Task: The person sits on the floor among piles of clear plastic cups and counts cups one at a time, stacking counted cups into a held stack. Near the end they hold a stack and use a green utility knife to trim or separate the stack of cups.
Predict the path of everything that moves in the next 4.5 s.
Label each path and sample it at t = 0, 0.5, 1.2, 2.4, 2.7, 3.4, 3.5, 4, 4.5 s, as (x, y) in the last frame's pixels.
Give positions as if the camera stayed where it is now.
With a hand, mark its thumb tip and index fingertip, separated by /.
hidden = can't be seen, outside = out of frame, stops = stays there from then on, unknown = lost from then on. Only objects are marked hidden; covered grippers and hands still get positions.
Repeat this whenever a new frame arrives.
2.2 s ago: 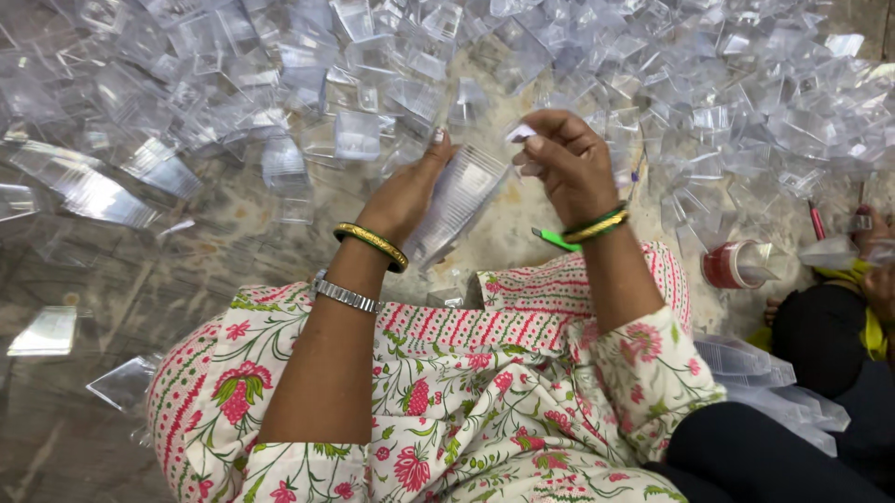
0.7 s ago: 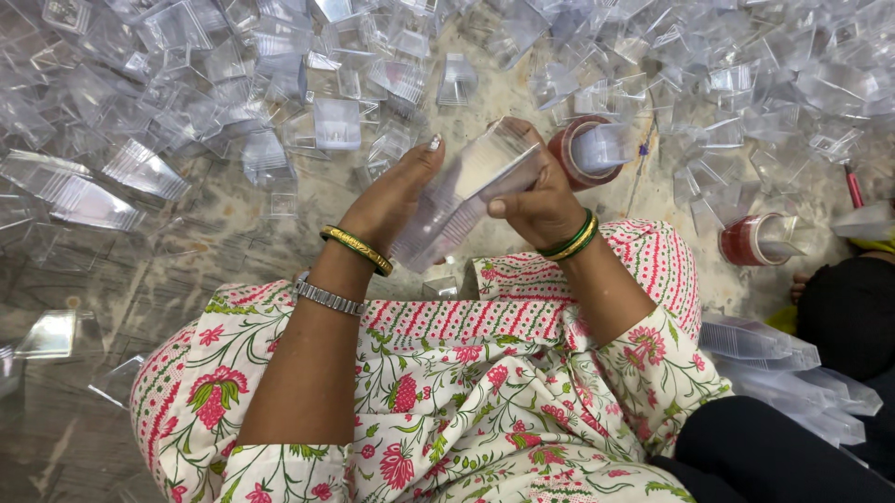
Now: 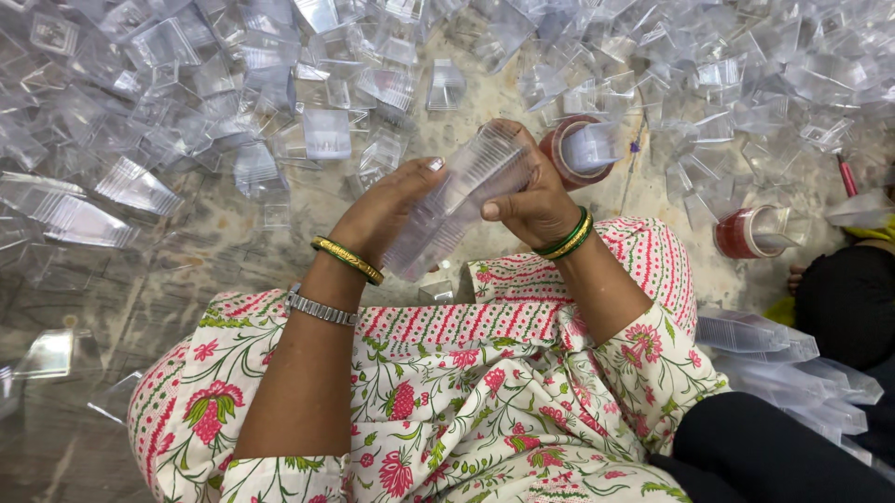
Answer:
stack of clear plastic cups: (441, 217) (416, 233) (417, 225) (426, 200) (409, 173) (369, 150) (361, 143) (376, 148) (415, 199)
left hand: (438, 164)/(450, 159) (425, 166)/(447, 196) (416, 161)/(440, 185) (435, 159)/(436, 140) (351, 119)/(383, 98) (299, 105)/(323, 83) (289, 101)/(318, 78) (321, 94)/(347, 84) (413, 134)/(411, 156)
right hand: (488, 209)/(489, 124) (633, 117)/(710, 79) (628, 122)/(706, 96) (458, 179)/(454, 130) (388, 162)/(387, 120) (448, 204)/(456, 164) (449, 203)/(465, 165) (472, 171)/(473, 166) (511, 111)/(514, 111)

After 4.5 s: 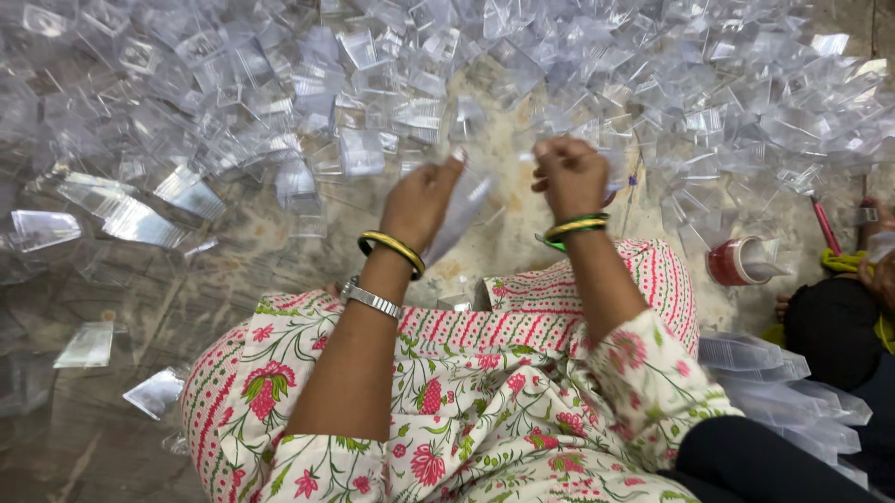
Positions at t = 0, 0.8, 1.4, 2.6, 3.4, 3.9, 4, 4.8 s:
stack of clear plastic cups: (454, 217) (571, 268) (776, 370) hidden hidden hidden hidden hidden
left hand: (459, 159)/(450, 179) (563, 253)/(561, 206) (434, 233)/(423, 195) (99, 386)/(101, 358) (203, 152)/(106, 154) (399, 137)/(342, 102) (410, 160)/(374, 118) (376, 157)/(339, 99)
right hand: (538, 145)/(540, 145) (547, 324)/(608, 231) (713, 360)/(691, 311) (704, 296)/(710, 278) (604, 252)/(612, 218) (602, 250)/(611, 218) (605, 251)/(613, 219) (608, 261)/(617, 230)

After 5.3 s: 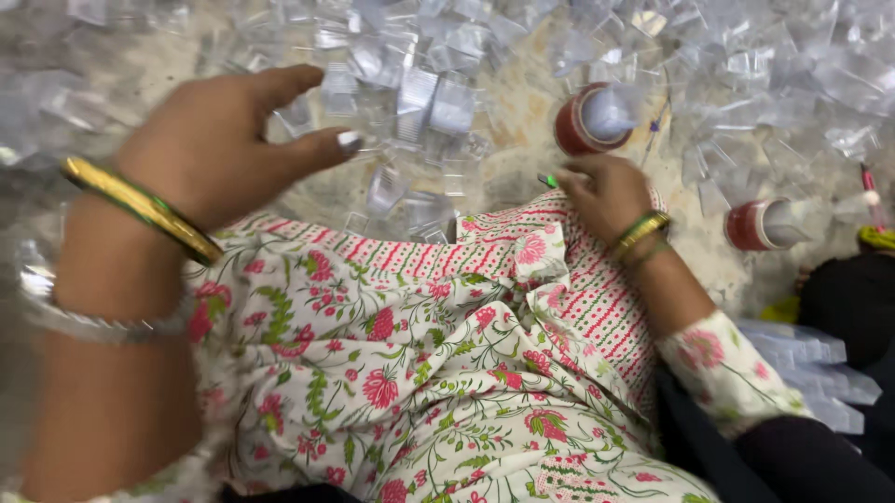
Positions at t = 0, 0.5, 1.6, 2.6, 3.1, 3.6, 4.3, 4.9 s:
stack of clear ribbed plastic cups: hidden hidden (440, 141) (443, 160) (441, 172) (443, 172) (439, 181) (386, 145)
left hand: (336, 152)/(303, 76) (326, 99)/(315, 91) (437, 174)/(440, 117) (452, 191)/(435, 137) (441, 174)/(437, 142) (442, 179)/(427, 148) (442, 179)/(450, 144) (381, 105)/(361, 100)
right hand: (562, 176)/(569, 164) (418, 155)/(428, 139) (459, 178)/(474, 141) (474, 163)/(471, 138) (471, 161)/(461, 145) (479, 154)/(468, 139) (482, 162)/(467, 146) (492, 142)/(488, 130)

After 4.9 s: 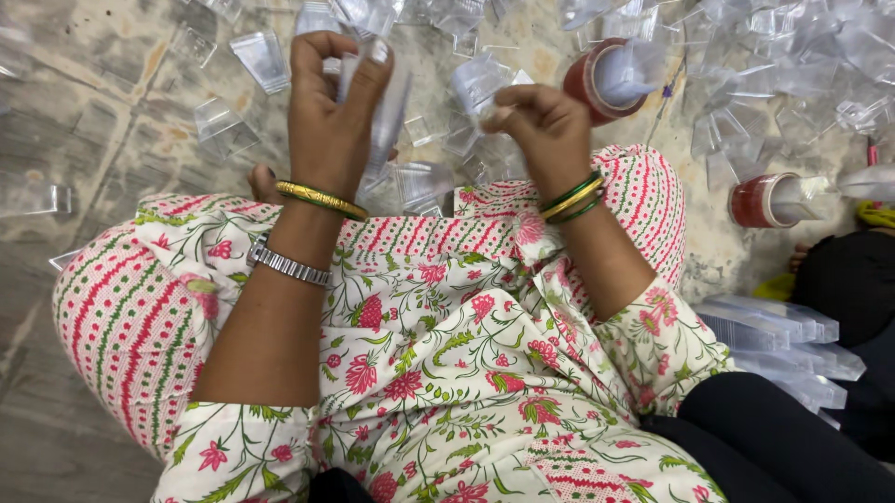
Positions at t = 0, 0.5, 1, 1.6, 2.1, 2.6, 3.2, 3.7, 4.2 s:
stack of clear ribbed plastic cups: (380, 112) (350, 109) (352, 116) (366, 133) (368, 140) (370, 143) (374, 139) (374, 129) (356, 103)
short stack of clear plastic cups: (480, 84) (471, 87) (486, 89) (501, 73) stops
left hand: (375, 64)/(351, 57) (291, 39)/(339, 52) (318, 43)/(338, 42) (351, 67)/(355, 72) (361, 76)/(358, 76) (362, 80)/(359, 85) (368, 75)/(365, 79) (365, 71)/(360, 72) (332, 36)/(335, 46)
right hand: (500, 110)/(495, 97) (506, 96)/(503, 78) (493, 103)/(494, 84) (490, 91)/(489, 71) (474, 126)/(473, 112) (625, 34)/(629, 24) (585, 59)/(596, 52) (473, 89)/(477, 80) (419, 132)/(408, 119)

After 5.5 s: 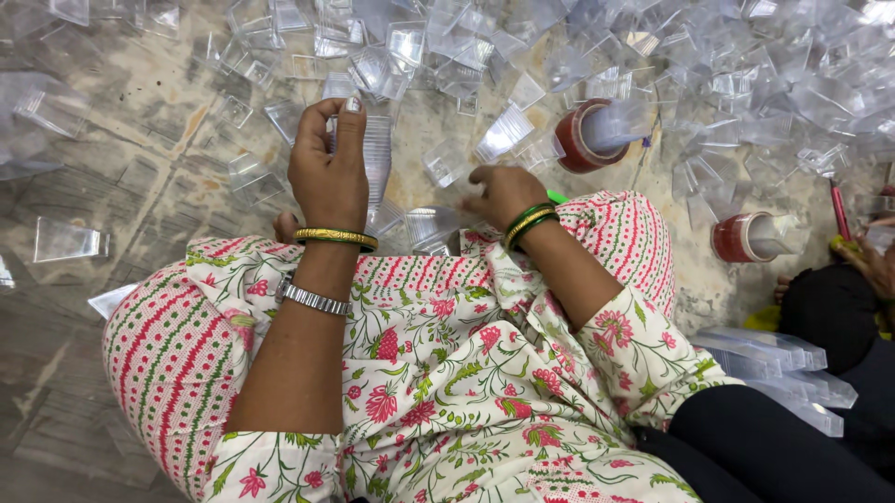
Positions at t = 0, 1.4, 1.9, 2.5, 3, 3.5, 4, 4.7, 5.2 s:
stack of clear ribbed plastic cups: (371, 161) (421, 195) (383, 164) (417, 203) (428, 195) (428, 195) (406, 215) (401, 218) (432, 198)
left hand: (354, 105)/(352, 110) (437, 191)/(420, 130) (368, 102)/(356, 108) (425, 184)/(416, 158) (441, 188)/(441, 139) (437, 184)/(421, 167) (423, 175)/(414, 158) (420, 172)/(407, 159) (446, 189)/(435, 135)
right hand: (466, 212)/(478, 186) (454, 177)/(439, 162) (438, 207)/(440, 183) (471, 175)/(457, 165) (471, 174)/(461, 161) (477, 158)/(469, 145) (456, 192)/(439, 187) (585, 106)/(583, 104) (480, 156)/(462, 149)

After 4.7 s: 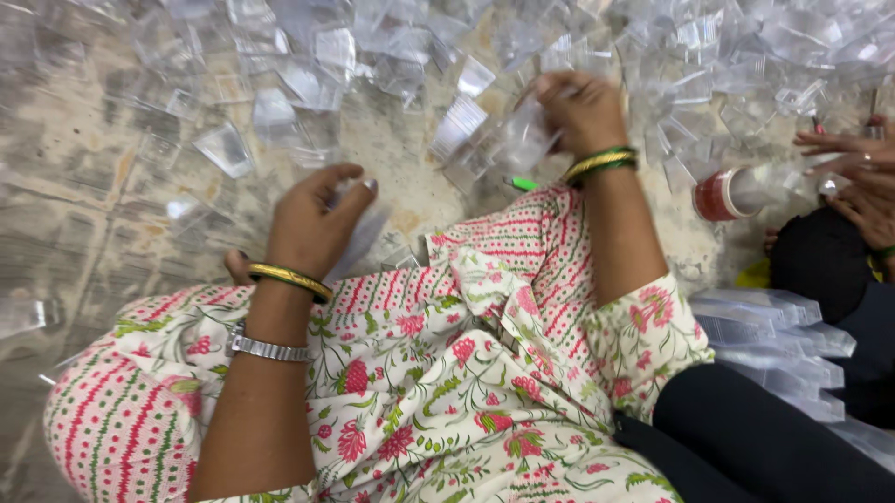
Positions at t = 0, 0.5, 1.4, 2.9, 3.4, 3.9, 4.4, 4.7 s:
stack of clear ribbed plastic cups: (359, 238) (387, 213) (322, 178) (389, 218) (393, 212) (389, 219) (368, 210) (378, 205)
left hand: (369, 188)/(357, 174) (398, 203)/(380, 145) (285, 118)/(258, 102) (397, 203)/(393, 153) (391, 198)/(396, 157) (402, 197)/(390, 147) (344, 154)/(373, 142) (327, 145)/(353, 123)
right hand: (540, 85)/(539, 82) (430, 160)/(412, 155) (418, 231)/(415, 211) (434, 180)/(422, 169) (444, 165)/(428, 160) (433, 183)/(423, 174) (455, 139)/(437, 121) (425, 190)/(413, 138)

